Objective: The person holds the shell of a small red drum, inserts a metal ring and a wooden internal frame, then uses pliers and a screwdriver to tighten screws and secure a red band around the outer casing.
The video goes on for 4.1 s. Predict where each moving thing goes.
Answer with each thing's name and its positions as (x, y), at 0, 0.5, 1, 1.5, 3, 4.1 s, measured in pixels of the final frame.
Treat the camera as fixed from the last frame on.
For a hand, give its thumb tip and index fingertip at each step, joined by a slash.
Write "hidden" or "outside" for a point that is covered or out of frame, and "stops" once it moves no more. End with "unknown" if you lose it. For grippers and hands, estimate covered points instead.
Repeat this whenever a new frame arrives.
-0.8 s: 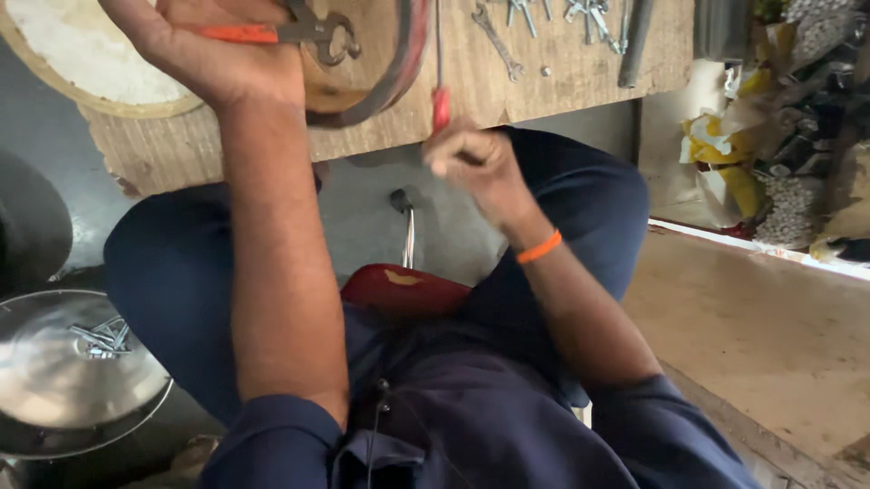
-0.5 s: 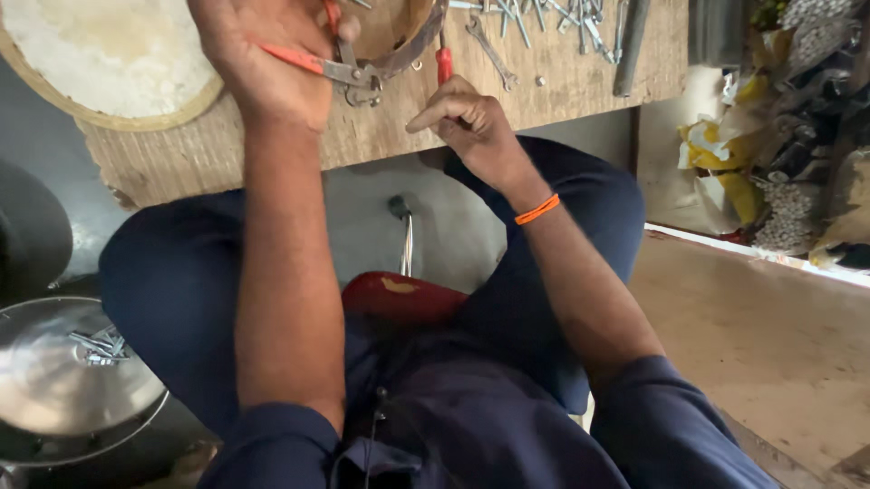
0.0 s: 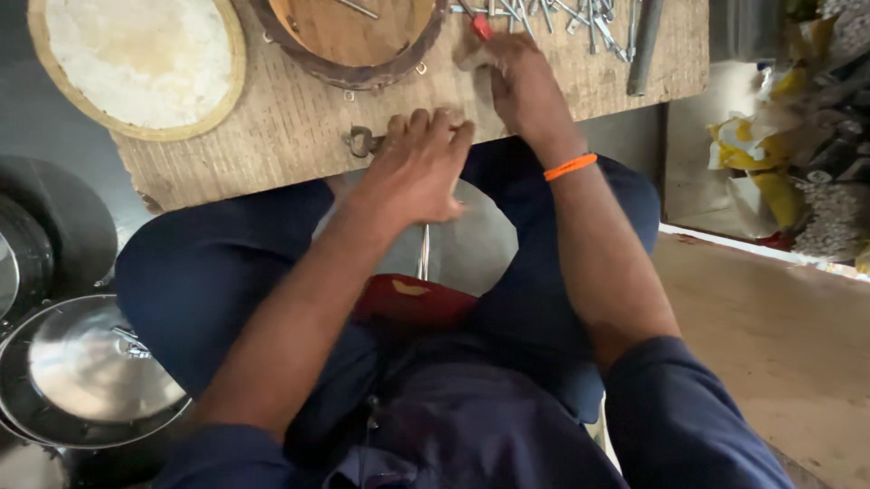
red wooden drum shell: (351, 24) (351, 24) (332, 14) (302, 3) outside outside
orange-handled pliers: (377, 141) (359, 105) (408, 123) stops
red-handled screwdriver: (476, 20) (474, 18) (473, 30) (492, 50) (552, 32) (552, 32)
left hand: (456, 207)/(463, 116) (443, 183)/(457, 88) (437, 35)/(422, 5) (409, 12)/outside (405, 68)/(384, 47) (427, 60)/(415, 40)
right hand: (488, 74)/(469, 66) (479, 76)/(464, 58) (472, 57)/(479, 20) (491, 84)/(482, 67) (448, 27)/(447, 7) (461, 15)/(472, 24)

